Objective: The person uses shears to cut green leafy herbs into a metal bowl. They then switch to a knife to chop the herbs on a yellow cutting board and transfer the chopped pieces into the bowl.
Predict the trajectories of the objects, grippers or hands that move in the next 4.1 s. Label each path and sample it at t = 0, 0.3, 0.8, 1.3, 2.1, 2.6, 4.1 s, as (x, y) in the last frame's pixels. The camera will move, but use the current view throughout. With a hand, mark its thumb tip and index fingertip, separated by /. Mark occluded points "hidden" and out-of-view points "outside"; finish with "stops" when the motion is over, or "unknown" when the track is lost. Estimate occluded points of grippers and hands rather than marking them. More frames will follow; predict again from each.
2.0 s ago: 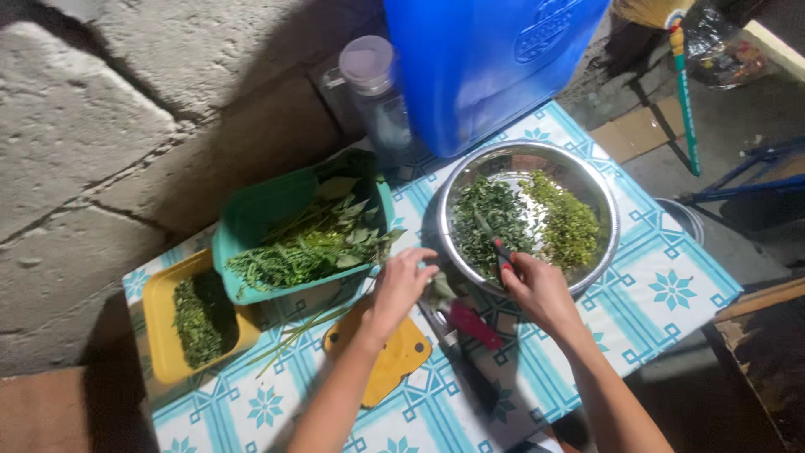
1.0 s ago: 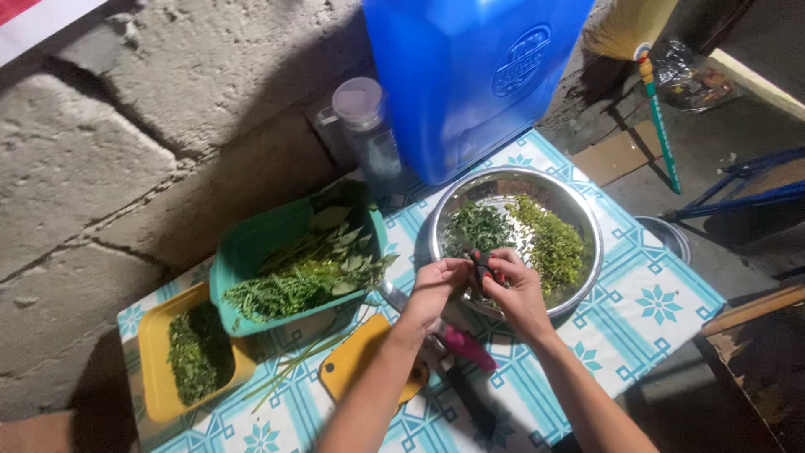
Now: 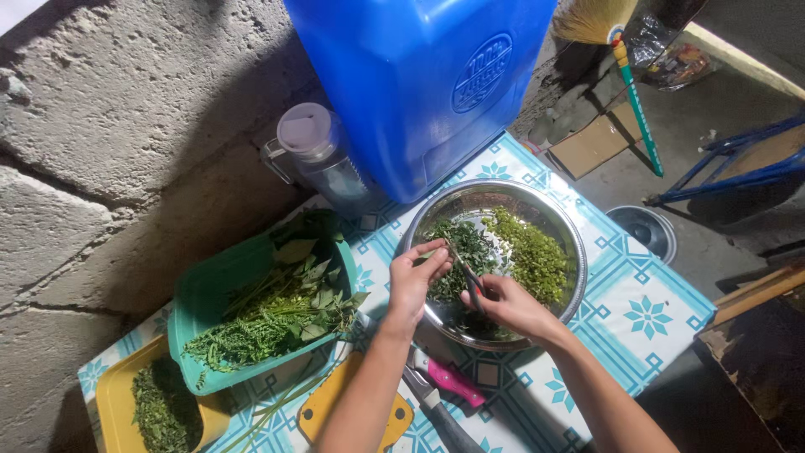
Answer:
red and black scissors: (469, 277) (467, 274) (468, 276) (468, 277) (512, 262) (509, 162) (463, 285)
small bunch of green leaves: (445, 250) (445, 250) (440, 256) (440, 257) (418, 262) (417, 259) (428, 266)
right hand: (463, 295)/(471, 303) (459, 291)/(471, 305) (461, 291)/(469, 302) (466, 297)/(475, 302) (512, 264)/(522, 248) (512, 170)/(522, 157) (466, 304)/(466, 308)

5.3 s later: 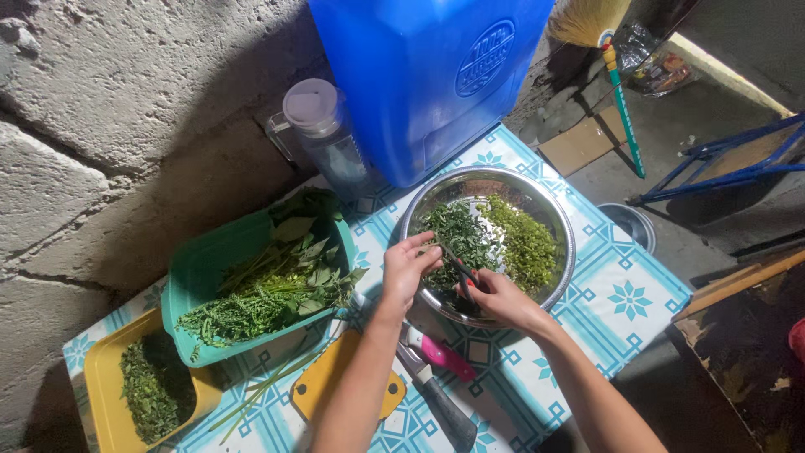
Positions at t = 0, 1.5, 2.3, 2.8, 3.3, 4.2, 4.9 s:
right hand: (463, 286)/(466, 291) (469, 289)/(468, 297) (462, 285)/(461, 292) (468, 283)/(460, 291) (472, 283)/(470, 294) (479, 289)/(481, 292) (474, 292)/(478, 287)

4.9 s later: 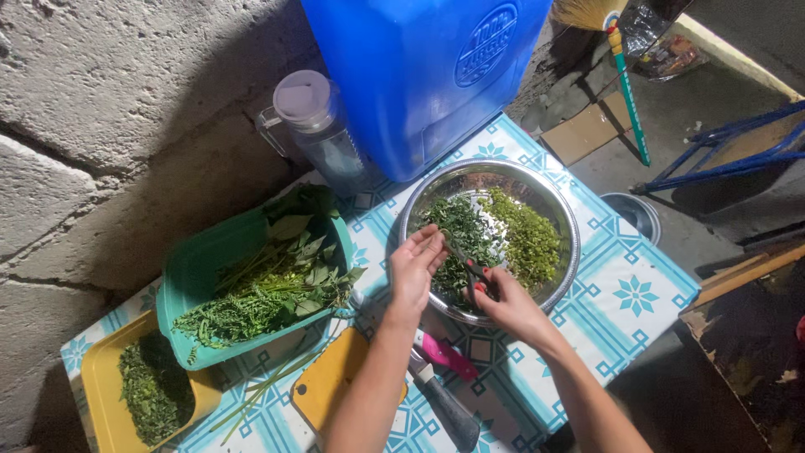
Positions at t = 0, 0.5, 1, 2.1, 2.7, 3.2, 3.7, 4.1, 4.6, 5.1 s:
left hand: (437, 239)/(435, 229) (454, 244)/(451, 235) (445, 238)/(447, 233) (445, 239)/(444, 233) (443, 238)/(443, 233) (445, 238)/(445, 230) (440, 236)/(443, 227) (441, 236)/(442, 227) (445, 239)/(446, 233) (448, 241)/(447, 235)

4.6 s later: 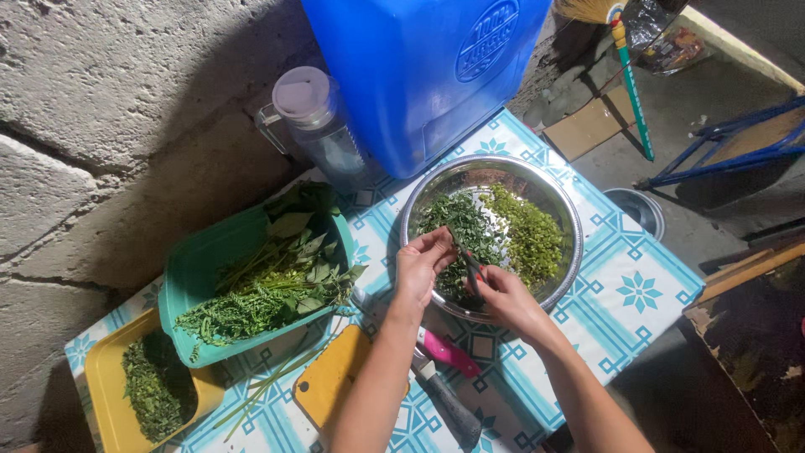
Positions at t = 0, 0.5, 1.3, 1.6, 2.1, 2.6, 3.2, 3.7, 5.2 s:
red and black scissors: (470, 263) (474, 264) (485, 285) (443, 314) (374, 318) (364, 312) (369, 322) stops
black-handled knife: (426, 371) (426, 371) (426, 371) (426, 371) (426, 371) (426, 371) (426, 371) (426, 371) (381, 373)
small bunch of green leaves: (449, 240) (452, 243) (442, 245) (415, 266) hidden hidden hidden hidden (336, 359)
left hand: (446, 237)/(448, 231) (449, 239)/(449, 233) (441, 241)/(438, 237) (420, 269)/(416, 262) (339, 339)/(335, 334) (328, 342)/(322, 339) (320, 342)/(320, 340) (346, 333)/(343, 329) (334, 367)/(334, 360)
right hand: (473, 281)/(469, 288) (478, 282)/(476, 291) (493, 295)/(511, 276) (459, 319)/(473, 310) (407, 306)/(414, 305) (398, 299)/(404, 301) (355, 312)/(356, 305) (430, 291)/(430, 284) (422, 408)/(374, 375)

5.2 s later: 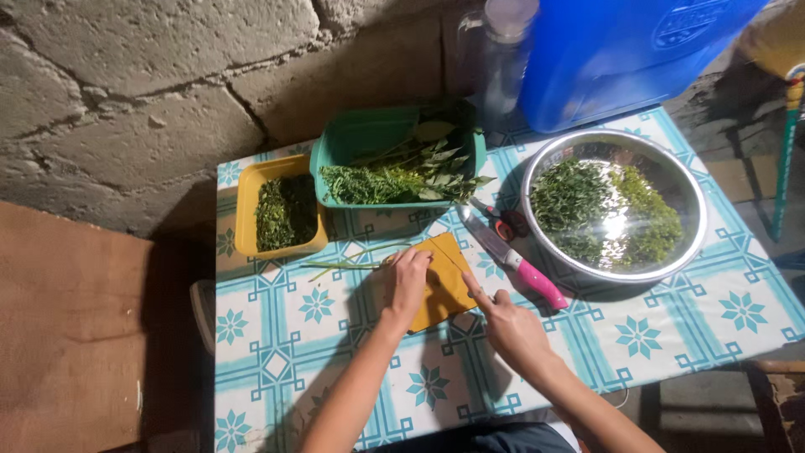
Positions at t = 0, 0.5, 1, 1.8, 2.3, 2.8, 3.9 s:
black-handled knife: (469, 279) (458, 284) (459, 282) (455, 276) (464, 286) (459, 269) (452, 286)
right hand: (498, 319)/(469, 273) (480, 314)/(456, 267) (489, 322)/(463, 274) (485, 319)/(462, 271) (493, 325)/(467, 280) (490, 312)/(466, 267) (480, 328)/(457, 283)

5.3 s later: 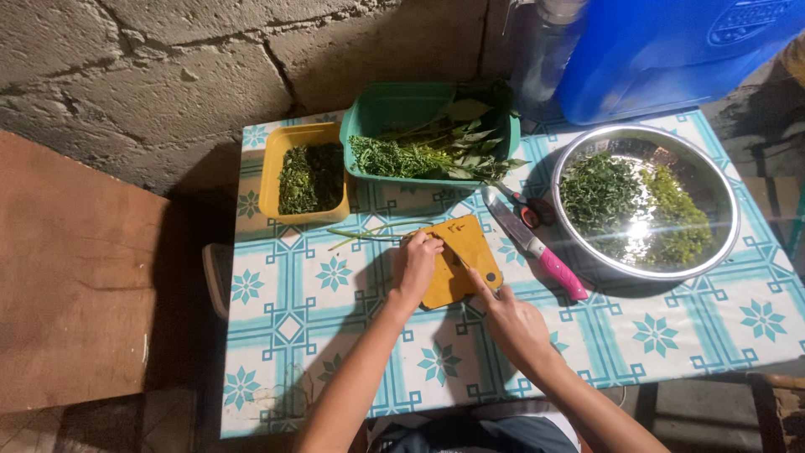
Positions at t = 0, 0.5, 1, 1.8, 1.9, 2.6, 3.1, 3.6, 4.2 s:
right hand: (496, 311)/(474, 266) (503, 315)/(476, 269) (497, 304)/(480, 258) (508, 303)/(485, 258) (511, 301)/(489, 260) (500, 305)/(480, 261) (492, 307)/(476, 264) stops

